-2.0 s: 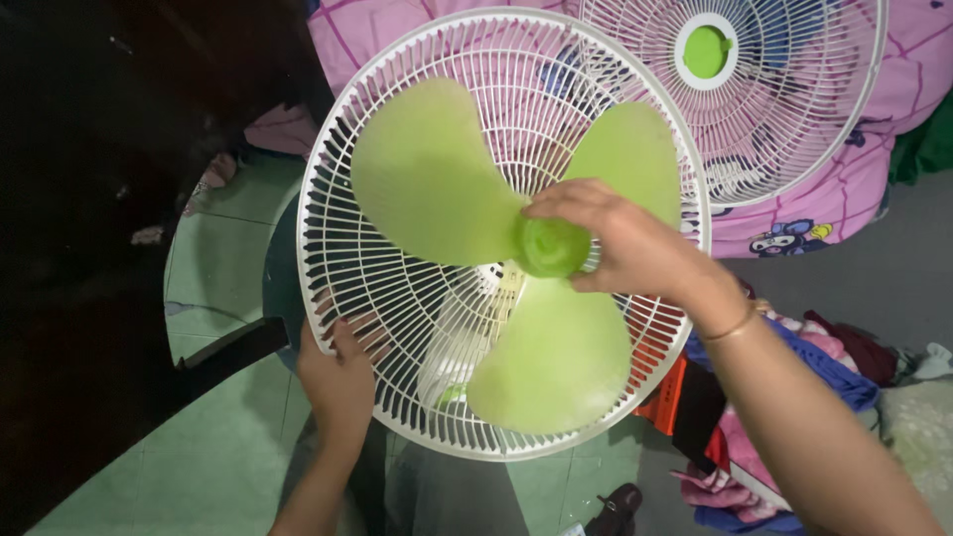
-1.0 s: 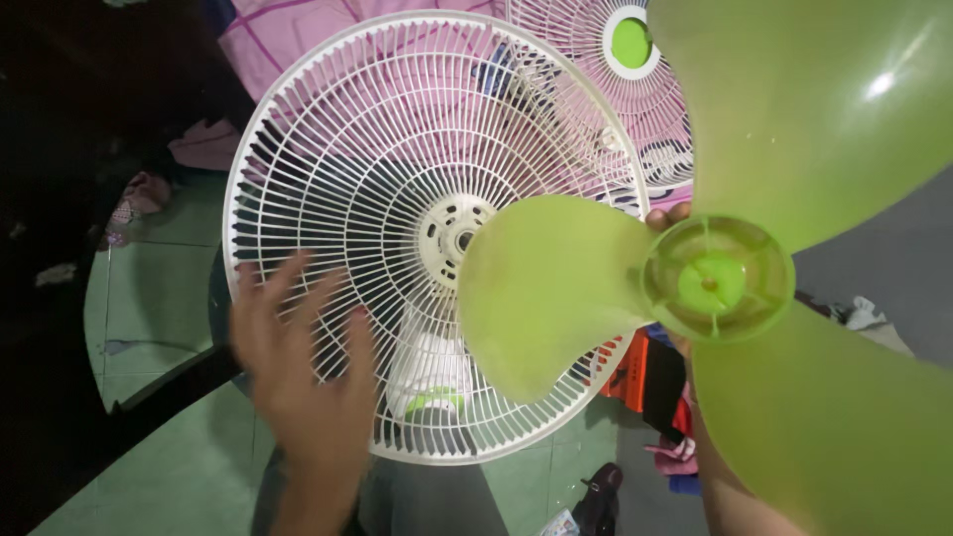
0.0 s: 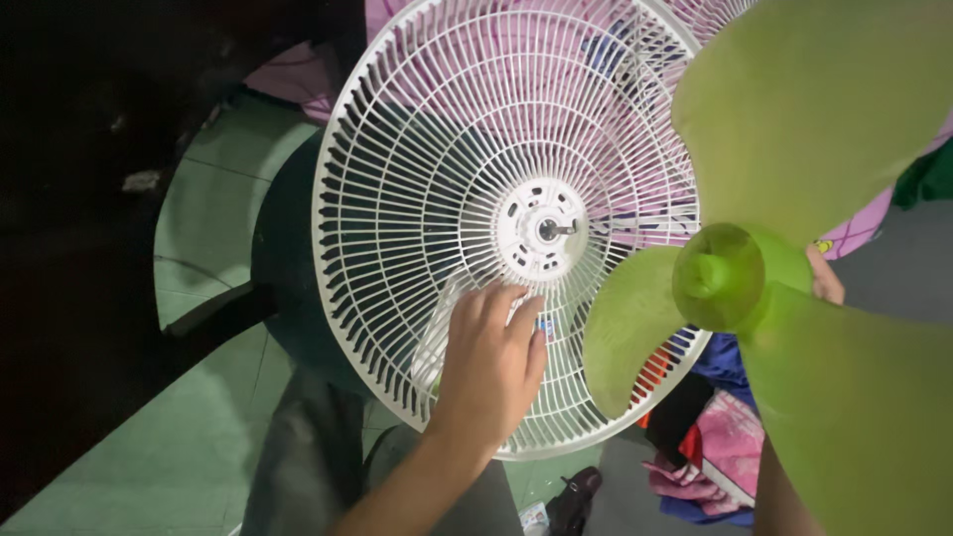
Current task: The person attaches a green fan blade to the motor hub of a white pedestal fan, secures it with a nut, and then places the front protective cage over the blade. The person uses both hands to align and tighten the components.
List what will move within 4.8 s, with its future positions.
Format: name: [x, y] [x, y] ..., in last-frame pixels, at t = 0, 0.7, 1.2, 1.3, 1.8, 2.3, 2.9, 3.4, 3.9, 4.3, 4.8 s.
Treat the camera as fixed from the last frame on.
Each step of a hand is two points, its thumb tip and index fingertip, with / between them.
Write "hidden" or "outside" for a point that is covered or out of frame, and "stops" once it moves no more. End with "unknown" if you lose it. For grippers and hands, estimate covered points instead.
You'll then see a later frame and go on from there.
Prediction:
green three-blade fan propeller: [737, 278] [727, 256] [658, 231] [626, 237] [592, 226] [595, 219] [578, 230] [564, 223] [595, 227] [629, 206] [601, 208]
white fan body with rear cage: [539, 229] [539, 231] [537, 226] [533, 234] [535, 228] [541, 221] [533, 232] [528, 231] [543, 246] [557, 172] [542, 203]
left hand: [543, 335]/[539, 299] [508, 304]/[514, 260] [500, 304]/[509, 258] [500, 301]/[507, 256] [498, 303]/[510, 254] [525, 320]/[515, 281] [345, 294]/[249, 249] [350, 305]/[325, 266] [447, 341]/[375, 277] [526, 358]/[441, 245] [509, 357]/[426, 255]
right hand: [748, 337]/[809, 249] [768, 320]/[798, 203] [677, 287]/[675, 185] [640, 287]/[617, 196] [617, 277]/[579, 182] [625, 266]/[588, 172] [592, 273]/[554, 197] [578, 264]/[548, 184] [633, 271]/[607, 193] [647, 249]/[642, 168] [618, 247]/[620, 171]

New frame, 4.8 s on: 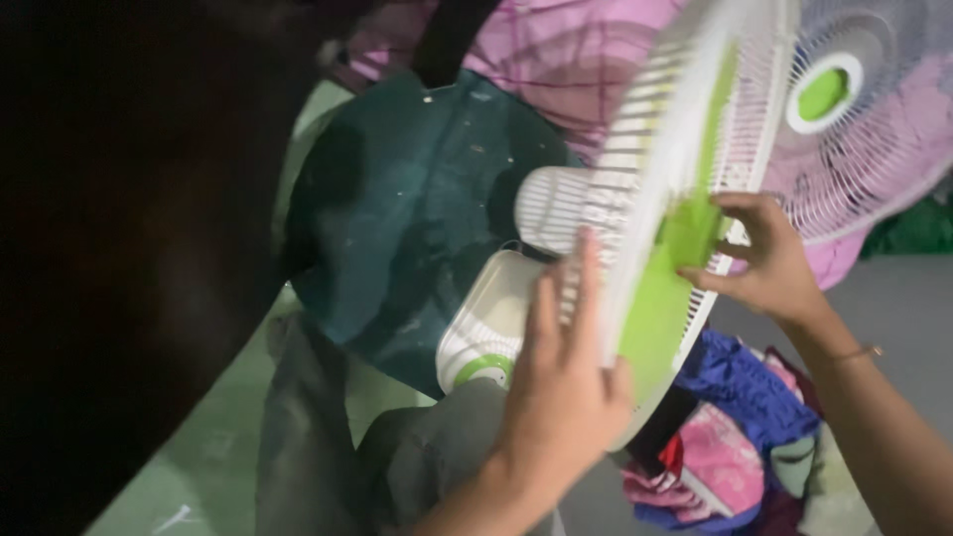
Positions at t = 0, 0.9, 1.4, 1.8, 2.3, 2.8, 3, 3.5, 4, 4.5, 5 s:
green three-blade fan propeller: [688, 235] [656, 252] [669, 280] [654, 265] [651, 266] [664, 247] [664, 248] [709, 188] [713, 227] [725, 258] [741, 254]
white fan body with rear cage: [655, 216] [644, 244] [637, 263] [640, 257] [638, 261] [640, 250] [649, 261] [675, 268] [654, 248] [683, 255] [695, 260]
left hand: [612, 355]/[577, 238] [459, 303]/[442, 247] [449, 305]/[433, 247] [450, 301]/[441, 245] [450, 302]/[436, 246] [457, 291]/[439, 231] [464, 290]/[452, 231] [520, 313]/[516, 187] [540, 272]/[549, 140] [569, 272]/[609, 181] [575, 277]/[615, 164]
right hand: [687, 275]/[715, 206] [643, 286]/[675, 221] [660, 320]/[667, 246] [641, 299]/[671, 229] [635, 306]/[659, 231] [626, 276]/[679, 215] [627, 273]/[681, 217] [682, 212]/[744, 154] [716, 284]/[764, 234] [726, 303]/[744, 265] [734, 328]/[748, 272]

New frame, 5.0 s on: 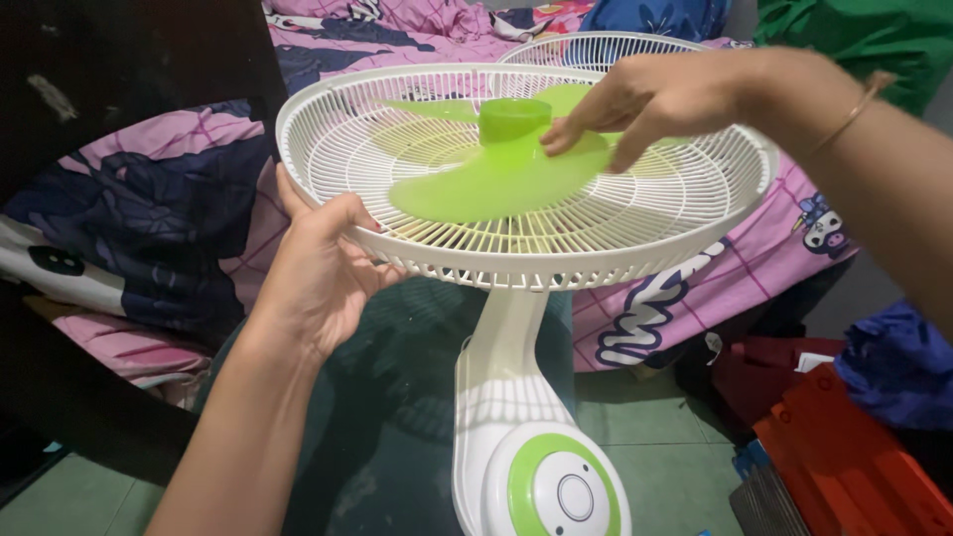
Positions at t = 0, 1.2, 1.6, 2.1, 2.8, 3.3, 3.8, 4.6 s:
green three-blade fan propeller: [515, 128] [519, 116] [519, 119] [520, 128] [499, 109] [512, 110] [522, 104] [521, 125]
white fan body with rear cage: [520, 176] [501, 170] [502, 172] [497, 183] [441, 162] [444, 164] [465, 166] [472, 175]
left hand: [370, 219]/[305, 140] [392, 228]/[302, 158] [393, 225]/[302, 160] [395, 224]/[289, 169] [385, 212]/[278, 176] [388, 215]/[280, 179] [395, 222]/[289, 187] [397, 231]/[294, 192]
right hand: [607, 159]/[556, 139] [523, 139]/[516, 83] [532, 140]/[509, 87] [559, 138]/[494, 98] [540, 119]/[461, 102] [509, 99]/[472, 63] [502, 99]/[504, 74] [513, 121]/[497, 94]

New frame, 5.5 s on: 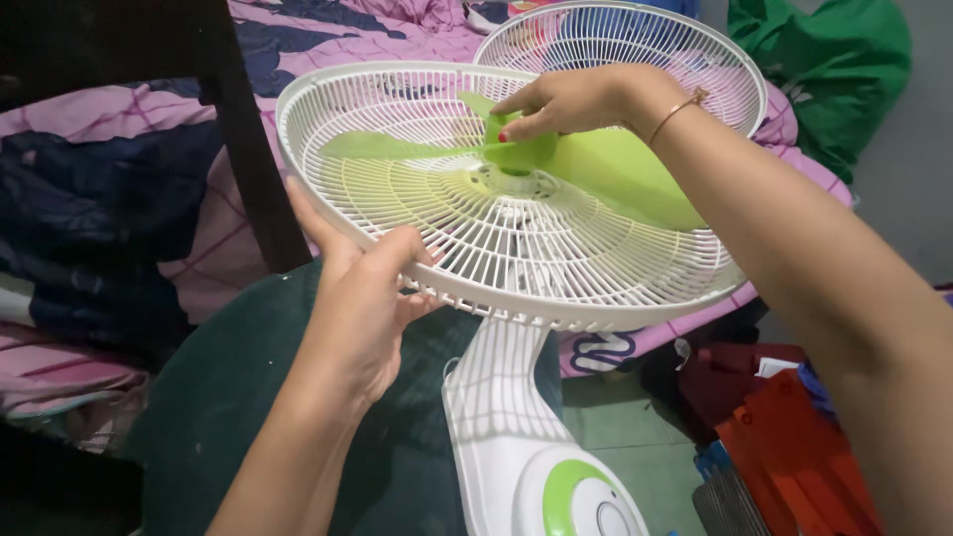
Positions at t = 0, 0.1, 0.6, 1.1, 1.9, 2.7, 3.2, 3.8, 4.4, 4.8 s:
green three-blade fan propeller: [520, 141] [522, 136] [518, 195] [502, 273] [506, 321] [510, 321] [513, 336] stops
white fan body with rear cage: [515, 185] [519, 178] [527, 234] [496, 307] [487, 414] [495, 369] stops
small white blade nut: hidden hidden hidden hidden [608, 184] [608, 184] [608, 184] [611, 221] [613, 249] [614, 197]
left hand: [421, 249]/[292, 180] [421, 247]/[294, 177] [427, 394]/[316, 300] [405, 481]/[288, 378] outside [548, 376]/[470, 292] [527, 390]/[487, 303] [554, 386]/[491, 306] [558, 391]/[487, 306] [560, 381]/[491, 303]
right hand: [505, 140]/[499, 108] [507, 142]/[500, 111] [511, 223]/[505, 160] [500, 310]/[509, 247] [497, 368]/[514, 287] [506, 370]/[518, 290] [516, 379]/[517, 296] [566, 248]/[560, 246] [600, 281]/[593, 270] [606, 287]/[590, 259]

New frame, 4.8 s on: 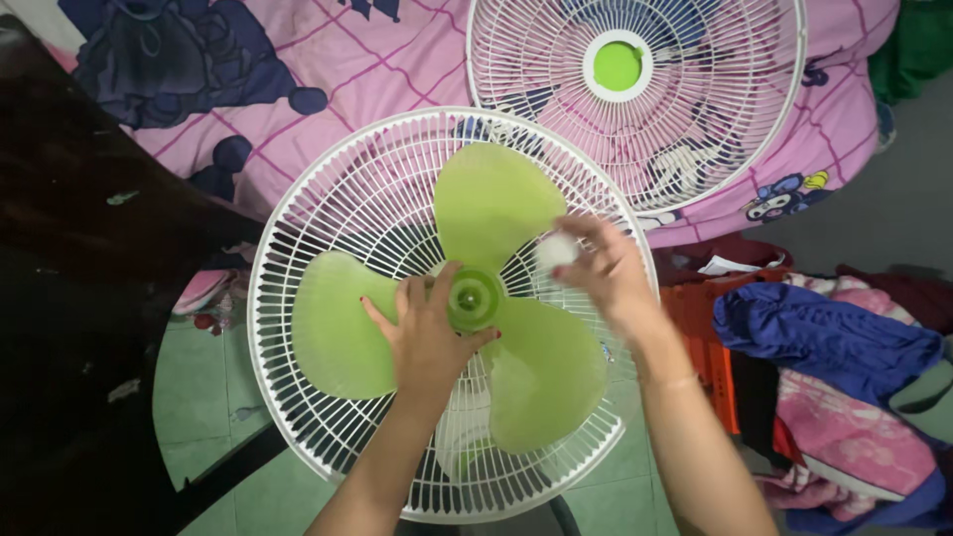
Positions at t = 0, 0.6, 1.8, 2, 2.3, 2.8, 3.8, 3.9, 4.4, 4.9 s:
small white blade nut: [557, 253] [462, 295] [457, 297] [458, 297] [456, 298] [454, 301] [445, 307] [449, 302] stops
left hand: [494, 339]/[453, 264] [486, 330]/[455, 265] [486, 331]/[453, 264] [490, 332]/[451, 263] [484, 331]/[451, 262] [483, 332]/[449, 264] [479, 332]/[448, 269] [482, 332]/[449, 268] [482, 331]/[449, 265] [473, 328]/[448, 261]
right hand: [560, 267]/[560, 227] [477, 312]/[473, 282] [476, 312]/[473, 292] [479, 315]/[462, 286] [480, 315]/[451, 294] [474, 304]/[461, 276] [473, 310]/[446, 268] [475, 303]/[466, 261] [466, 306]/[465, 276] [467, 308]/[465, 296]

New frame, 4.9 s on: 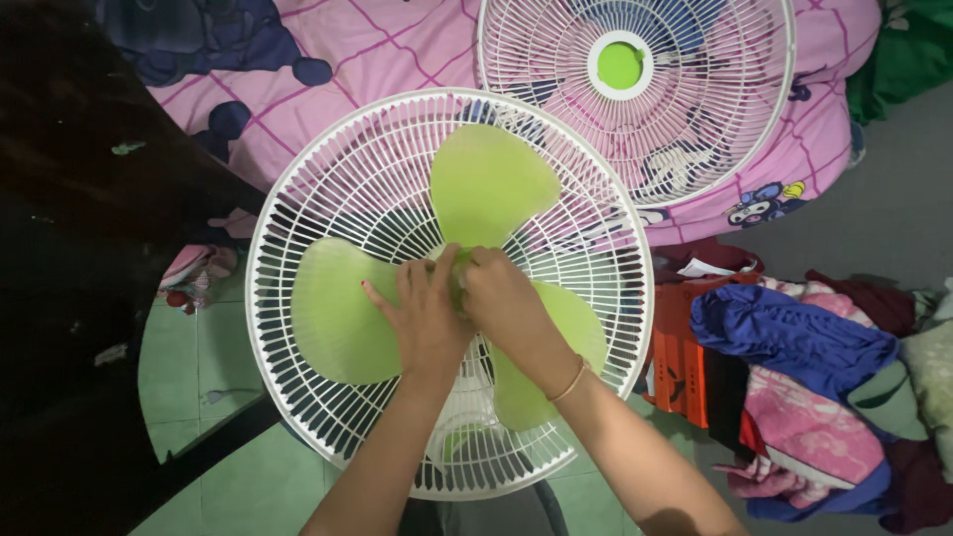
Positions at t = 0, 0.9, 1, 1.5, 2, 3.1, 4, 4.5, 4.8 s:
left hand: [473, 314]/[452, 247] [492, 323]/[453, 253] [492, 321]/[455, 253] [489, 323]/[453, 254] [491, 323]/[453, 253] [489, 323]/[458, 248] [473, 307]/[437, 237] [485, 323]/[454, 256] [486, 320]/[455, 255]
right hand: [470, 293]/[468, 282] [477, 302]/[462, 282] [475, 299]/[474, 273] [475, 304]/[465, 283] [480, 301]/[462, 284] [481, 306]/[474, 291] [516, 279]/[512, 269] [475, 300]/[481, 275] [470, 302]/[473, 280]

